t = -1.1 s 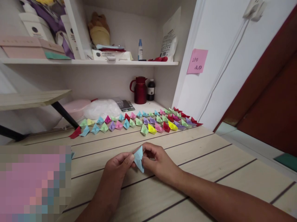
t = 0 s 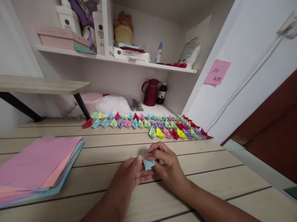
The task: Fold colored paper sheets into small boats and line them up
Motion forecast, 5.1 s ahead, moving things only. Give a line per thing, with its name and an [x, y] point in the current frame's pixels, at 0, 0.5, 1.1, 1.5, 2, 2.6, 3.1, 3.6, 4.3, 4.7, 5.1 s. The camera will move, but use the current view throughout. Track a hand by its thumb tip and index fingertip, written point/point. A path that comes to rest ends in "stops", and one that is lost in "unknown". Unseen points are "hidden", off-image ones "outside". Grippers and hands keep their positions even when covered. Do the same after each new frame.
light blue paper boat: [148, 163] [146, 167] [136, 157] [143, 162] [143, 158] [143, 158] [146, 150] [147, 156] [145, 155] [145, 159] [144, 160]
left hand: [146, 156]/[149, 164] [145, 158]/[146, 163] [134, 150]/[135, 152] [142, 155]/[143, 157] [142, 150]/[141, 149] [144, 156]/[143, 162] [148, 158]/[146, 160] [146, 159]/[147, 161] [141, 157]/[143, 158] [140, 159]/[142, 153] [141, 159]/[143, 160]
right hand: [153, 160]/[148, 163] [149, 165]/[143, 162] [151, 152]/[143, 157] [142, 169]/[144, 167] [143, 164]/[148, 169] [142, 165]/[148, 173] [146, 155]/[150, 164] [144, 164]/[149, 167] [147, 162]/[147, 151] [147, 159]/[147, 161] [147, 161]/[146, 162]

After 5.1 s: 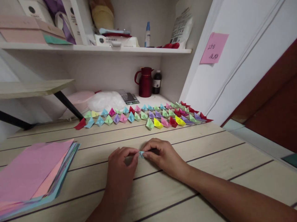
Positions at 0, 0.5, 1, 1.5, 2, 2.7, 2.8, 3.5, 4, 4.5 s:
right hand: [144, 154]/[143, 155] [146, 151]/[143, 152] [146, 153]/[145, 154] [148, 151]/[146, 152] [145, 153]/[144, 154] [148, 149]/[146, 152] [147, 149]/[146, 151] [144, 156]/[140, 150] [145, 153]/[144, 157] [144, 153]/[145, 157]

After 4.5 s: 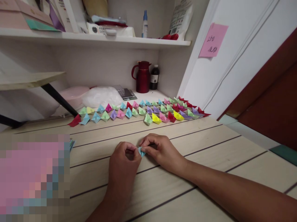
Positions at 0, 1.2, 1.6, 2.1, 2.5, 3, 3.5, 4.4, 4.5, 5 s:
left hand: [135, 151]/[135, 151] [134, 148]/[134, 149] [136, 150]/[136, 150] [140, 149]/[142, 146] [139, 152]/[141, 152] [134, 150]/[135, 150] [135, 153]/[141, 142] [140, 158]/[143, 155] [139, 158]/[143, 154] [138, 156]/[143, 150]
right hand: [143, 149]/[144, 152] [144, 149]/[142, 146] [144, 150]/[145, 151] [146, 148]/[146, 149] [147, 152]/[145, 152] [151, 151]/[148, 152] [151, 152]/[151, 152] [157, 151]/[144, 147] [156, 150]/[144, 146] [151, 150]/[145, 149]

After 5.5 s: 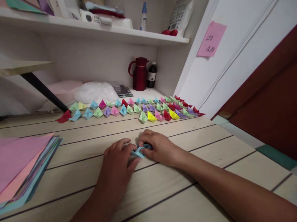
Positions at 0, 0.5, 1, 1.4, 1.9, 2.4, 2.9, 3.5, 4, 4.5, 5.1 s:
light blue paper boat: [139, 152] [142, 152] [139, 149] [135, 147] [134, 143] [136, 145] [134, 146] [136, 152] [129, 140] [138, 144] [136, 142]
left hand: [134, 158]/[137, 151] [132, 156]/[137, 150] [132, 157]/[135, 150] [130, 153]/[132, 154] [130, 148]/[128, 152] [131, 147]/[129, 155] [129, 145]/[125, 140] [135, 150]/[134, 152] [130, 141]/[132, 145] [138, 145]/[137, 155] [136, 144]/[137, 147]
right hand: [144, 152]/[140, 149] [153, 157]/[141, 149] [142, 152]/[143, 149] [139, 150]/[143, 150] [137, 146]/[142, 143] [139, 145]/[145, 139] [139, 143]/[143, 141] [142, 147]/[140, 148] [148, 127]/[137, 150] [137, 147]/[137, 162] [134, 147]/[135, 152]

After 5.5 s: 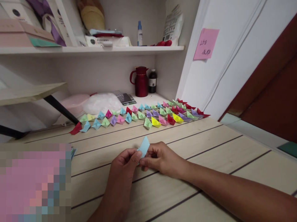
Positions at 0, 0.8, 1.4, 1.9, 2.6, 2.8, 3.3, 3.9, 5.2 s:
light blue paper boat: [143, 149] [142, 155] [143, 155] [146, 157] [147, 154] [147, 156] [150, 159] [146, 160] [150, 159]
left hand: [144, 151]/[145, 156] [140, 161]/[141, 159] [137, 164]/[137, 163] [137, 162]/[143, 162] [139, 164]/[144, 164] [139, 163]/[144, 164] [139, 163]/[145, 167] [140, 165]/[142, 164] [146, 170]/[150, 161]
right hand: [137, 165]/[142, 166] [151, 159]/[147, 151] [152, 153]/[150, 154] [152, 157]/[151, 158] [153, 159]/[144, 154] [151, 159]/[144, 156] [153, 162]/[147, 161] [152, 156]/[150, 159] [153, 149]/[149, 151]

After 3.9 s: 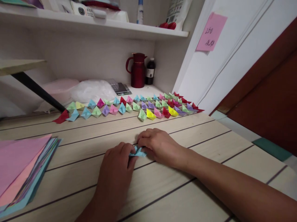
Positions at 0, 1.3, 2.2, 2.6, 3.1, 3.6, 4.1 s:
light blue paper boat: [138, 152] [143, 151] [138, 147] [138, 147] [138, 147] [138, 147] [132, 143]
left hand: [132, 157]/[134, 156] [137, 162]/[142, 153] [136, 159]/[137, 153] [123, 144]/[122, 148] [122, 143]/[123, 146] stops
right hand: [144, 148]/[142, 151] [146, 141]/[142, 143] [145, 129]/[142, 134] [144, 131]/[141, 132] [151, 138]/[151, 133] [151, 167]/[150, 161] [143, 148]/[142, 148]

